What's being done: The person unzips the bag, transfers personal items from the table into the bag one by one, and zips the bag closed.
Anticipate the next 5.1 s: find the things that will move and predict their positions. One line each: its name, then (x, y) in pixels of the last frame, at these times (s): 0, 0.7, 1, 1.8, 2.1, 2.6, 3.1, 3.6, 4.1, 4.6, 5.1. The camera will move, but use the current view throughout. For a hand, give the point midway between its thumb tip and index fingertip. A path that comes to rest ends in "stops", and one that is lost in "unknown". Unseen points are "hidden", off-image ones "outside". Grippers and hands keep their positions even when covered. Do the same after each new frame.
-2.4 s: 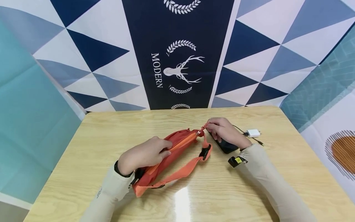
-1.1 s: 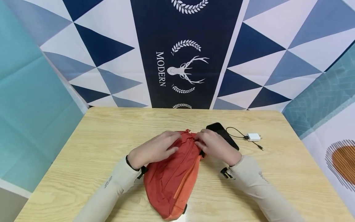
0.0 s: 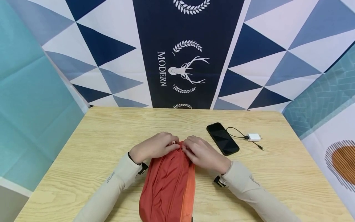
red-orange waist bag: (169, 184) (165, 187) (165, 186) (169, 179) (169, 175) (171, 172) (169, 171) (173, 171) (174, 171) (173, 170) (170, 167)
left hand: (185, 148) (181, 153) (178, 149) (168, 141) (164, 140) (160, 140) (157, 140) (175, 155) (173, 158) (171, 155) (164, 148)
right hand: (190, 150) (184, 153) (183, 157) (182, 162) (185, 163) (194, 168) (204, 179) (219, 144) (231, 140) stops

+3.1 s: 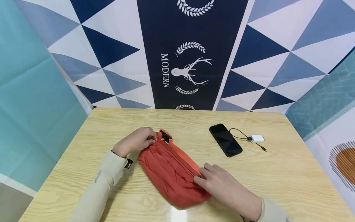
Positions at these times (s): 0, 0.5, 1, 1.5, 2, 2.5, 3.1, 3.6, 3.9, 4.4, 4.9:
red-orange waist bag: (172, 171) (176, 172) (177, 172) (176, 171) (174, 167) (174, 164) (166, 165) stops
black smartphone: (226, 140) (226, 140) (226, 140) (226, 140) (225, 141) (220, 144) (207, 154) (191, 160) (182, 161) (175, 163) (181, 167)
left hand: (160, 141) (178, 156) (176, 158) (174, 155) (168, 149) (171, 148) (175, 142) (176, 146) (176, 147) stops
right hand: (207, 180) (222, 145) (234, 141) (237, 144) (234, 144) (231, 144) (218, 152) (204, 160) (194, 166) (190, 171) (189, 175)

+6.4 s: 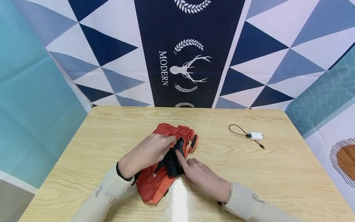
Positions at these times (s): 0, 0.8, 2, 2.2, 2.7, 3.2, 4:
black smartphone: (174, 160) (164, 162) (161, 164) stops
right hand: (185, 162) (180, 173) (190, 169) (200, 160) (239, 132) (259, 136) (261, 147)

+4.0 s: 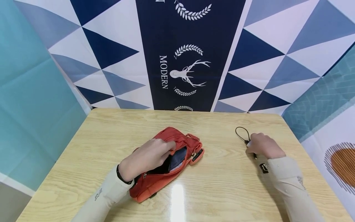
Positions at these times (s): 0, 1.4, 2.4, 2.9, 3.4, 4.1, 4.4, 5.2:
white charger with black cable: (249, 144) (227, 144) (189, 166) (175, 159) (171, 160) (170, 160) (169, 159) (165, 156)
right hand: (258, 150) (232, 145) (197, 165) (187, 160) (177, 160) (179, 160) (179, 164) (173, 175)

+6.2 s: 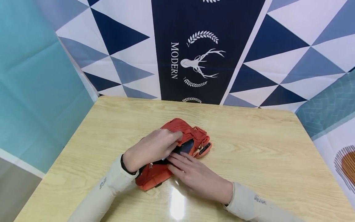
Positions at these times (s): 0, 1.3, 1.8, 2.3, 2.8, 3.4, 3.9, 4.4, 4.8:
left hand: (182, 143) (153, 165) (153, 164) (153, 164) (153, 166) (155, 161) (154, 164) stops
right hand: (178, 172) (160, 168) (156, 163) (157, 167) (156, 164) (162, 162) (175, 164) (180, 162) (191, 155)

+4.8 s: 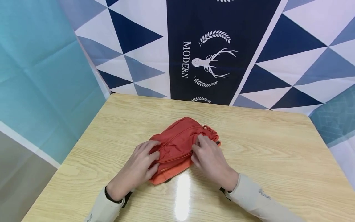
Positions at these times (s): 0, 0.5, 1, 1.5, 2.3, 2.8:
red-orange waist bag: (179, 149) (178, 149) (178, 150) (177, 149) (187, 145) hidden
left hand: (163, 163) (163, 164) (165, 162) (167, 163) (197, 180) unknown
right hand: (201, 153) (213, 144) (218, 141) (208, 146) (202, 142) unknown

